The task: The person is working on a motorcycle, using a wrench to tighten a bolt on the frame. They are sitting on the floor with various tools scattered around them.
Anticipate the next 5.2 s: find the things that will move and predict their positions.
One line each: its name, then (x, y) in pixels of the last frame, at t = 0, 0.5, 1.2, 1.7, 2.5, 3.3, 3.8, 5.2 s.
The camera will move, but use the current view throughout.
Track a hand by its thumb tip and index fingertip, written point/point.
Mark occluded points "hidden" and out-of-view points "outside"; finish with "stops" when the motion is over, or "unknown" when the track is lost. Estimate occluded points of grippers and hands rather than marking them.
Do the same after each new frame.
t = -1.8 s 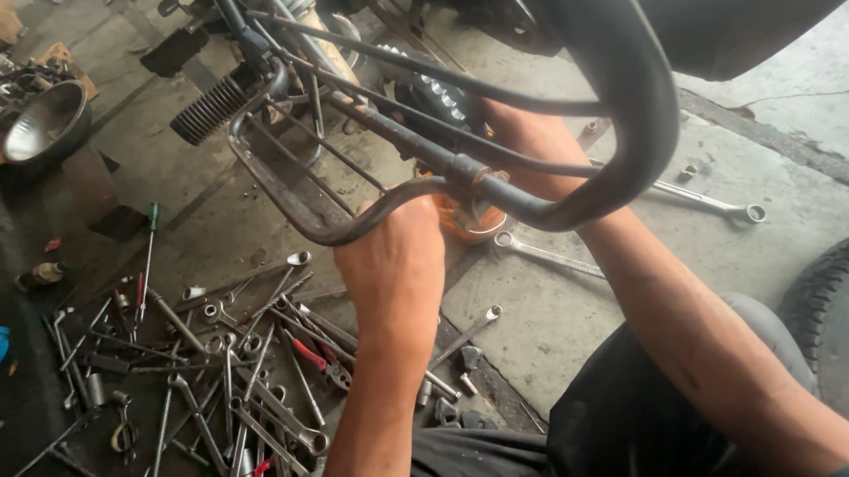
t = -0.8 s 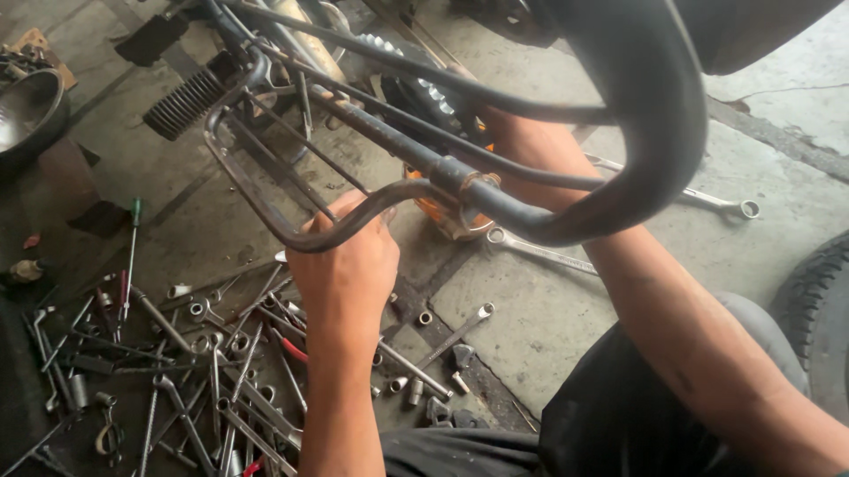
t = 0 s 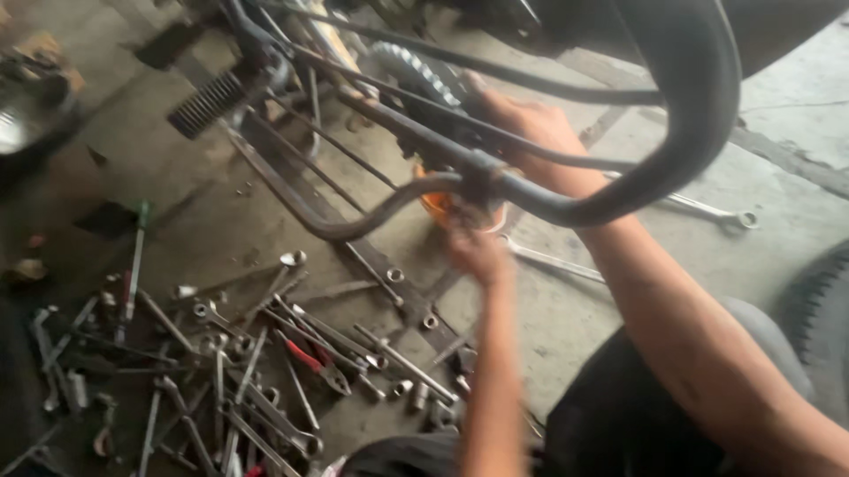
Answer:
small steel open-end wrench: (458, 220) (430, 215) hidden hidden hidden (436, 203) (411, 220) hidden
left hand: (461, 203)/(458, 196) (436, 236)/(432, 211) (388, 218)/(402, 199) (411, 200)/(417, 197) (395, 203)/(410, 185) (436, 215)/(434, 200) (407, 233)/(402, 204) (423, 205)/(433, 222)
right hand: (491, 131)/(471, 77) (472, 144)/(465, 97) (477, 147)/(464, 77) (478, 144)/(461, 66) (485, 137)/(467, 95) (496, 160)/(475, 71) (489, 145)/(482, 124) (491, 145)/(469, 73)

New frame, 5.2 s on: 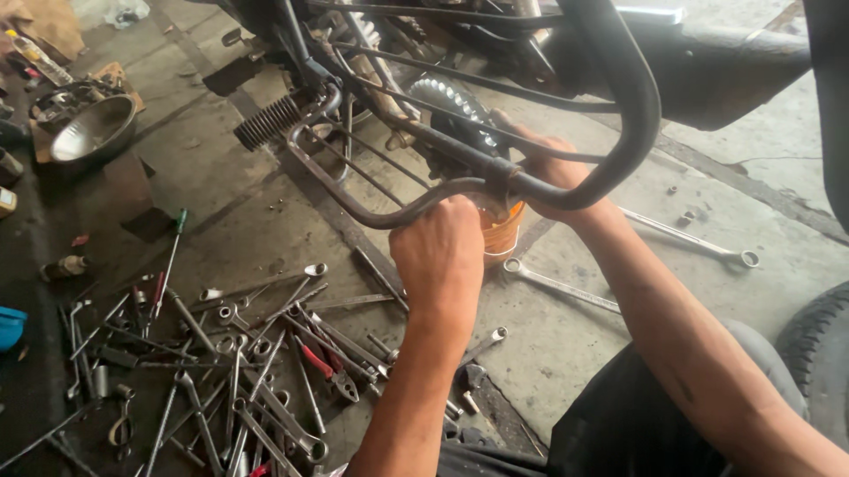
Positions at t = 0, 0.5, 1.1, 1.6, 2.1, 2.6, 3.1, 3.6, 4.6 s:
small steel open-end wrench: hidden hidden (474, 255) (488, 246) (511, 261) (506, 260) (494, 281) (496, 293) (483, 256)
left hand: (453, 212)/(460, 229) (441, 232)/(444, 210) (461, 249)/(477, 252) (499, 259)/(485, 239) (455, 190)/(458, 181) (454, 196)/(457, 189) (455, 189)/(453, 183) (458, 194)/(461, 178) (458, 229)/(471, 240)
right hand: (514, 168)/(498, 106) (511, 167)/(499, 108) (508, 180)/(513, 126) (502, 231)/(491, 229) (512, 273)/(505, 277) (512, 276)/(498, 273) (507, 299)/(506, 300) (500, 306)/(492, 302) (498, 268)/(487, 245)

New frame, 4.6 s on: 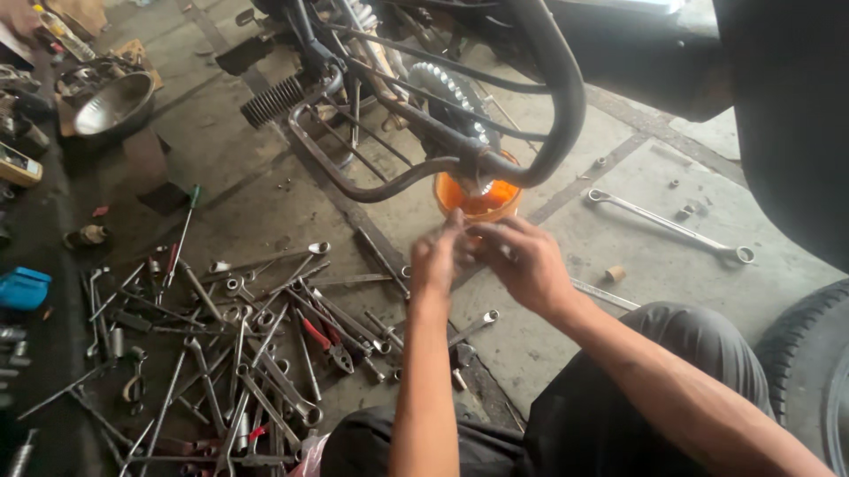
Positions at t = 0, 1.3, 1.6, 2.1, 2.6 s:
small steel open-end wrench: (471, 238) (476, 234) (481, 232) (452, 226) (444, 226)
left hand: (449, 213)/(462, 224) (441, 175)/(443, 178) (443, 186)/(443, 173) (415, 207)/(452, 196) (402, 214)/(448, 202)
right hand: (483, 249)/(473, 227) (490, 254)/(478, 243) (492, 255)/(475, 242) (486, 249)/(478, 259) (477, 250)/(473, 257)

